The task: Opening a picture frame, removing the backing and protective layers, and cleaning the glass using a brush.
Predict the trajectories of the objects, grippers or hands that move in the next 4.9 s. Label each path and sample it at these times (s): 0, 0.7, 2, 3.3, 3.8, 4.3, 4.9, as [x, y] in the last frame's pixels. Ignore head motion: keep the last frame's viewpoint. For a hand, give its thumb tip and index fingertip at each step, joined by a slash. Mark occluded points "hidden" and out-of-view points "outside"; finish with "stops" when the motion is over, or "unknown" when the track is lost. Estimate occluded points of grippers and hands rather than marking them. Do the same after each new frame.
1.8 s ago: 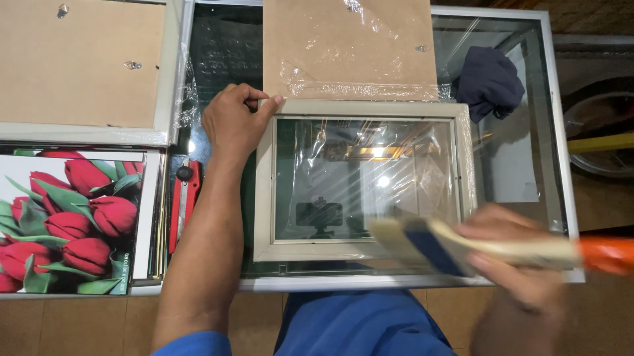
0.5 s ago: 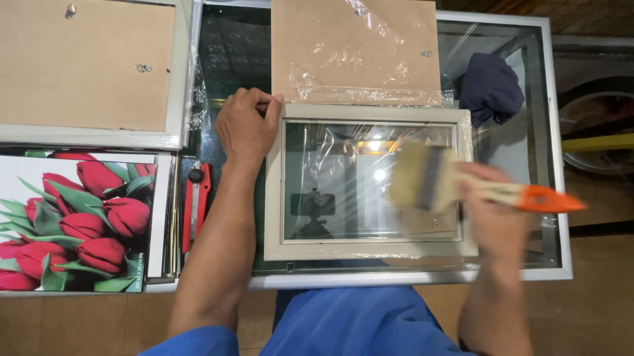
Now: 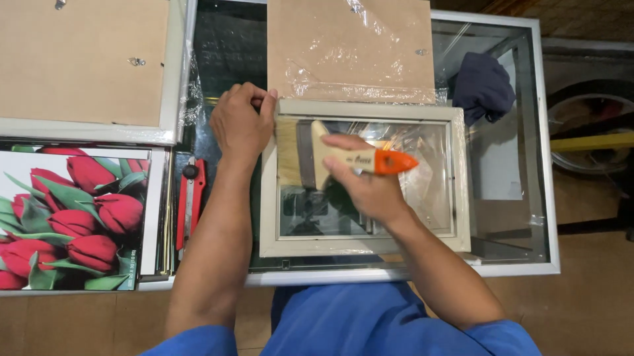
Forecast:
wide paintbrush with orange-tipped wooden handle: [342, 158] [345, 144] [512, 129] [449, 117] [405, 166] [355, 170] [353, 89]
left hand: [274, 97]/[263, 103] [275, 96]/[263, 104] [272, 96]/[262, 104] [279, 91]/[265, 102] [345, 137]/[327, 100] [356, 195]/[348, 177] [357, 116]/[347, 86]
right hand: [323, 166]/[323, 142] [321, 150]/[325, 121] [479, 136]/[497, 105] [435, 126]/[431, 96] [394, 187]/[401, 149] [457, 112]/[453, 107] [456, 106]/[449, 108]

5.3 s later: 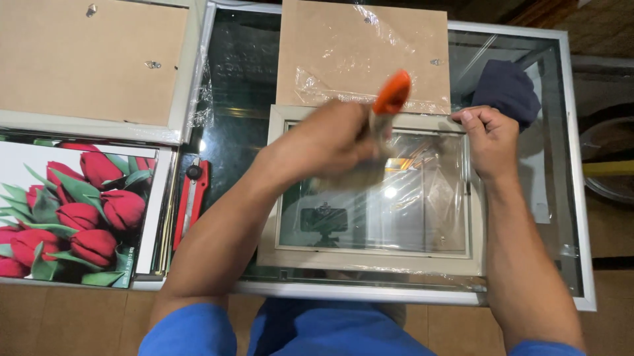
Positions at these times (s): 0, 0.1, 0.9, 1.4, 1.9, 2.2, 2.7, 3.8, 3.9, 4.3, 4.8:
wide paintbrush with orange-tipped wooden handle: [372, 138] [368, 100] [432, 156] [457, 73] [496, 68] [440, 150] [239, 149] [417, 187] [381, 185] [228, 224] [438, 235]
left hand: [371, 148]/[372, 138] [362, 86]/[359, 88] [431, 187]/[440, 172] [463, 82]/[459, 69] [492, 73]/[508, 61] [451, 146]/[451, 125] [249, 146]/[247, 139] [423, 189]/[432, 186] [385, 185]/[395, 170] [251, 219]/[247, 206] [446, 245]/[447, 230]
right hand: [466, 116]/[457, 118] [464, 115]/[456, 118] [470, 118]/[463, 118] [510, 104]/[466, 113] [552, 111]/[481, 85] [535, 105]/[480, 92] [512, 100]/[473, 95] [501, 99]/[470, 97] [500, 99]/[470, 97] [493, 99]/[467, 97] [493, 98]/[466, 96]

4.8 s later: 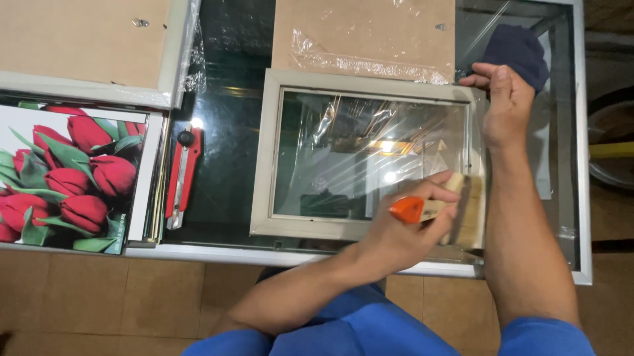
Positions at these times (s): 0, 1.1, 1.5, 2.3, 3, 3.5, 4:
wide paintbrush with orange-tipped wooden handle: [441, 208] [272, 28] [341, 155] [398, 30] [443, 77] [462, 69] [473, 43]
left hand: [449, 218]/[451, 203] [264, 40]/[279, 28] [357, 179]/[343, 167] [401, 35]/[404, 24] [442, 91]/[445, 85] [467, 85]/[463, 66] [476, 53]/[484, 25]
right hand: [505, 69]/[476, 68] [499, 71]/[475, 71] [498, 69]/[474, 69] [496, 72]/[473, 71] [497, 75]/[474, 72] [493, 78]/[470, 76] [524, 75]/[479, 72]

